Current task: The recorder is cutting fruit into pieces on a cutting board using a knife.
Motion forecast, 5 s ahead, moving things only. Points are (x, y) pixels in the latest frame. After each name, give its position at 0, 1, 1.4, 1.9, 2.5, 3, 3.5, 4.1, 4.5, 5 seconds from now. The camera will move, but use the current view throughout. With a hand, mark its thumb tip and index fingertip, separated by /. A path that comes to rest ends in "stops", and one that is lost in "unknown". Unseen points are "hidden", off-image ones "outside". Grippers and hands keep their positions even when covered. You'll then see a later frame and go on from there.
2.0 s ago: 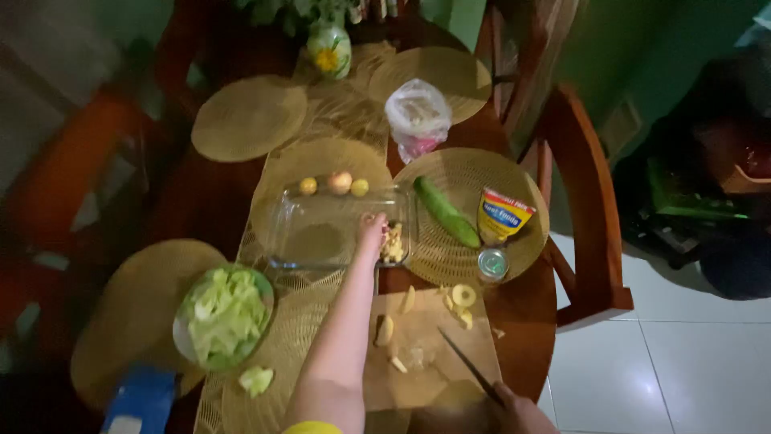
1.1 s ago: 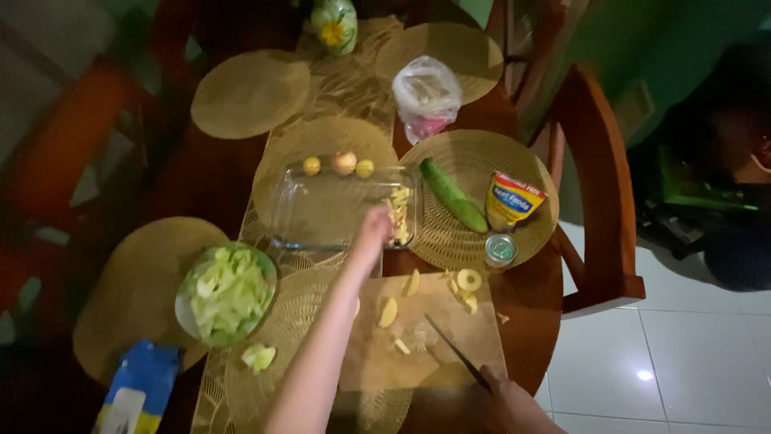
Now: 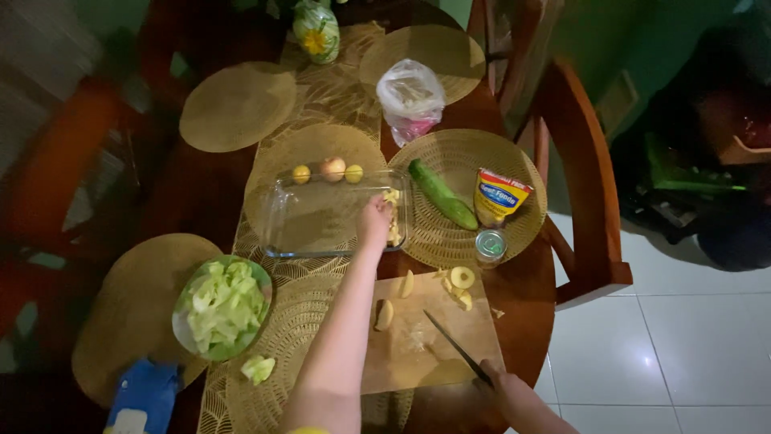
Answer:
kitchen knife: (459, 348) (456, 332) (452, 337) (460, 335) (457, 337) (445, 344) (442, 349) (434, 354) (445, 342) (463, 340)
thin apple slice: (407, 285) (414, 326) (409, 330) (410, 331) (410, 331) (410, 330) (409, 331) (402, 337) (404, 332) (419, 322)
left hand: (392, 203)/(391, 202) (415, 333)/(419, 325) (413, 332)/(411, 330) (411, 334)/(407, 332) (411, 334)/(404, 333) (408, 336)/(402, 335) (403, 335)/(400, 337) (394, 340)/(388, 341) (406, 338)/(398, 320) (428, 327)/(422, 308)
right hand: (478, 383)/(484, 375) (478, 364)/(483, 358) (476, 369)/(483, 360) (501, 373)/(490, 361) (488, 371)/(490, 351) (469, 364)/(469, 358) (462, 373)/(467, 369) (464, 379)/(462, 371) (487, 385)/(472, 368) (484, 376)/(486, 373)

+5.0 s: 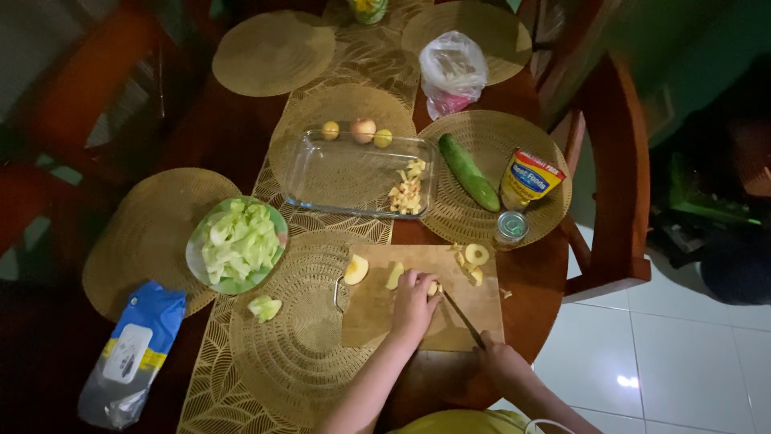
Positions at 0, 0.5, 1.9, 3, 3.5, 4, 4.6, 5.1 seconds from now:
kitchen knife: (465, 321) (465, 318) (459, 305) (443, 311) (446, 315) (454, 328) (429, 312) (462, 338)
broad apple slice: (395, 276) (395, 276) (395, 276) (409, 296) stops
left hand: (438, 298)/(435, 279) (436, 291)/(435, 281) (405, 245)/(407, 240) (407, 305)/(403, 300) (405, 306)/(403, 302) (405, 307)/(403, 300) (406, 305)/(404, 301) (481, 286)/(493, 280)
right hand: (481, 358)/(483, 355) (481, 368)/(487, 357) (472, 340)/(474, 334) (469, 346)/(472, 339) (468, 351)/(474, 347) (482, 368)/(482, 350) (414, 378)/(452, 341) (446, 387)/(469, 343)

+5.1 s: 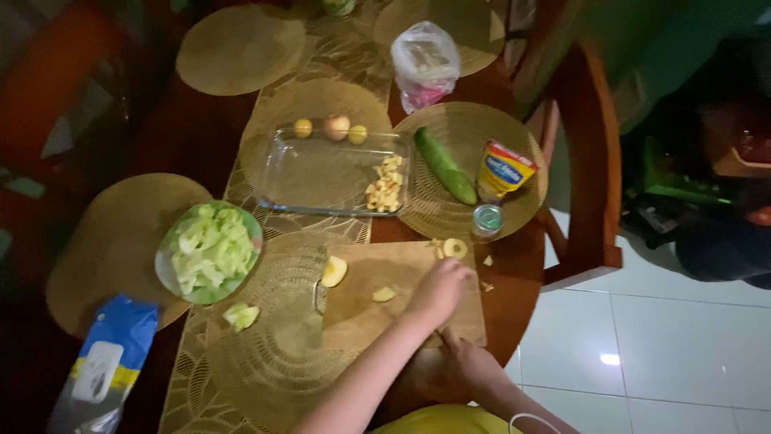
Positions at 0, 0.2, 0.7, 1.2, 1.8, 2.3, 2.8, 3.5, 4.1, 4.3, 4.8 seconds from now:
kitchen knife: (441, 334) (416, 311) (438, 300) (428, 310) (433, 323) (437, 319) (415, 316) (425, 320) (416, 318) (408, 317) (415, 320)
tiny apple chunk: (488, 260) (489, 257) (490, 246) (382, 284) stops
left hand: (458, 282)/(470, 275) (492, 264)/(493, 263) (495, 260)/(497, 256) (383, 290)/(385, 279) (388, 300)/(386, 291) (384, 302)/(383, 300) (385, 306)/(382, 306) (388, 307)/(384, 306) (382, 306)/(377, 306) (383, 305)/(380, 308) (380, 307)/(373, 306)
right hand: (425, 384)/(449, 339) (455, 354)/(456, 330) (476, 352)/(473, 317) (455, 344)/(461, 336) (467, 369)/(463, 359) (477, 365)/(471, 352) (438, 341)/(442, 347) (451, 356)/(453, 341) (441, 353)/(450, 346) (431, 354)/(438, 346) (452, 366)/(449, 352)

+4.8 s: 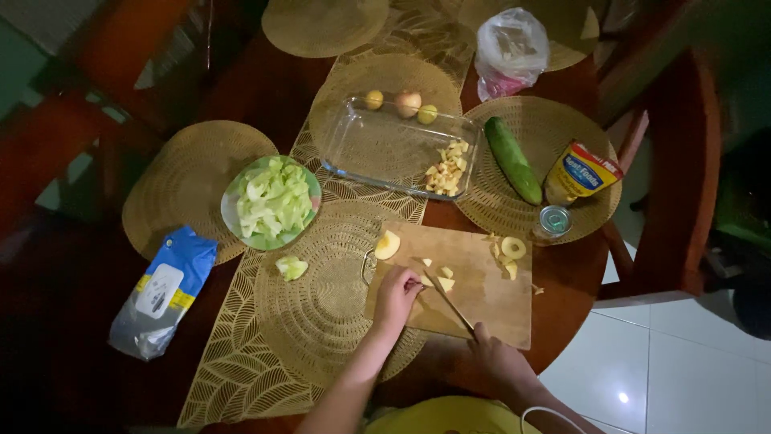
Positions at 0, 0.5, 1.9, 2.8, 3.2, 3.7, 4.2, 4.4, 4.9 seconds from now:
kitchen knife: (452, 305) (449, 311) (496, 297) (480, 290) (479, 289) (478, 288) (485, 297) (482, 297) (471, 297)
broad apple slice: (434, 282) (435, 285) (453, 280) (444, 274) (437, 268) (437, 258) (463, 157) (464, 156) hidden
left hand: (423, 286)/(416, 283) (425, 287)/(417, 289) (458, 293)/(456, 271) (443, 285)/(449, 271) (439, 280)/(443, 264) (448, 268)/(445, 257) (461, 149)/(464, 144) (440, 153)/(444, 144) (407, 265)/(404, 239)
right hand: (483, 357)/(482, 342) (474, 361)/(481, 349) (508, 330)/(518, 322) (495, 323)/(501, 323) (501, 310)/(492, 321) (504, 306)/(493, 304) (496, 328)/(497, 321) (508, 323)/(494, 317) (486, 331)/(492, 323)

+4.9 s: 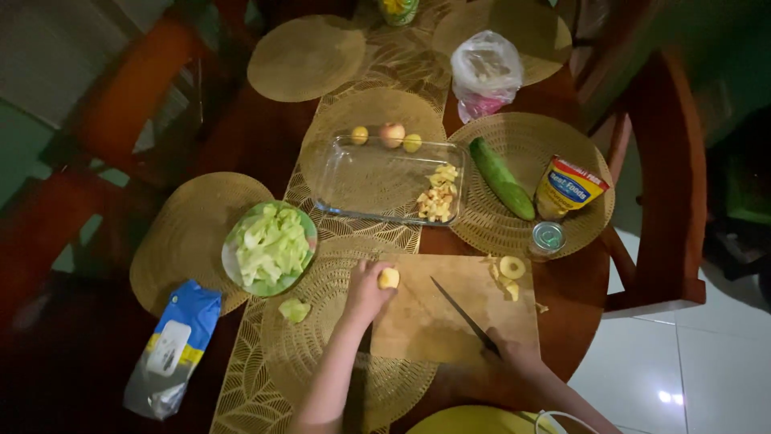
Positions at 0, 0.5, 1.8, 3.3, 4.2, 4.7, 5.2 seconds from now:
kitchen knife: (465, 316) (468, 320) (464, 315) (489, 330) (455, 320) stops
large apple wedge: (388, 278) (435, 300) stops
left hand: (396, 292)/(390, 267) (435, 301)/(425, 288) (441, 312)/(436, 280) (446, 317)/(427, 280) (421, 308)/(426, 290) stops
right hand: (484, 350)/(490, 340) (481, 353)/(486, 345) (475, 341)/(483, 336) (518, 361)/(525, 358) (480, 347)/(484, 340) (494, 347)/(491, 339) (486, 339)/(483, 328)

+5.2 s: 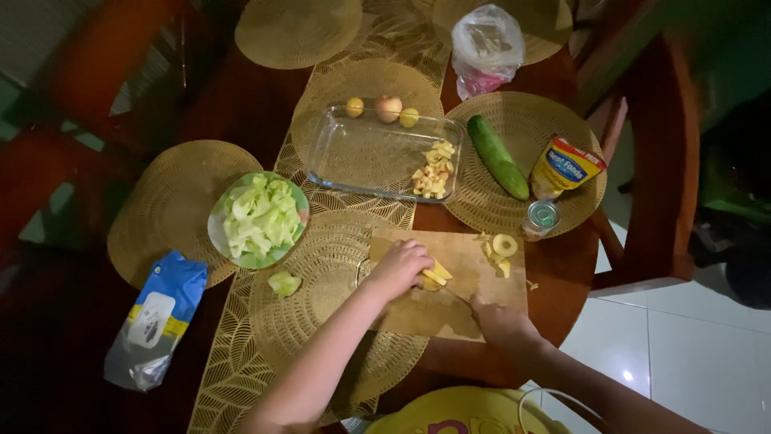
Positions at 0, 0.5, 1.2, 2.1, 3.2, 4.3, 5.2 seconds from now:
kitchen knife: (457, 295) (451, 288) (456, 292) (477, 301) (481, 304) (484, 300) (477, 302)
left hand: (423, 286)/(430, 269) (422, 278)/(433, 264) (432, 288)/(440, 274) (426, 288)/(433, 269) (426, 289)/(419, 282) (422, 276)/(427, 256) (409, 276)/(417, 269)
right hand: (486, 318)/(483, 307) (480, 320)/(476, 300) (477, 315)/(479, 305) (522, 328)/(519, 315) (505, 332)/(513, 326) (504, 333)/(514, 329) (499, 334)/(506, 331)

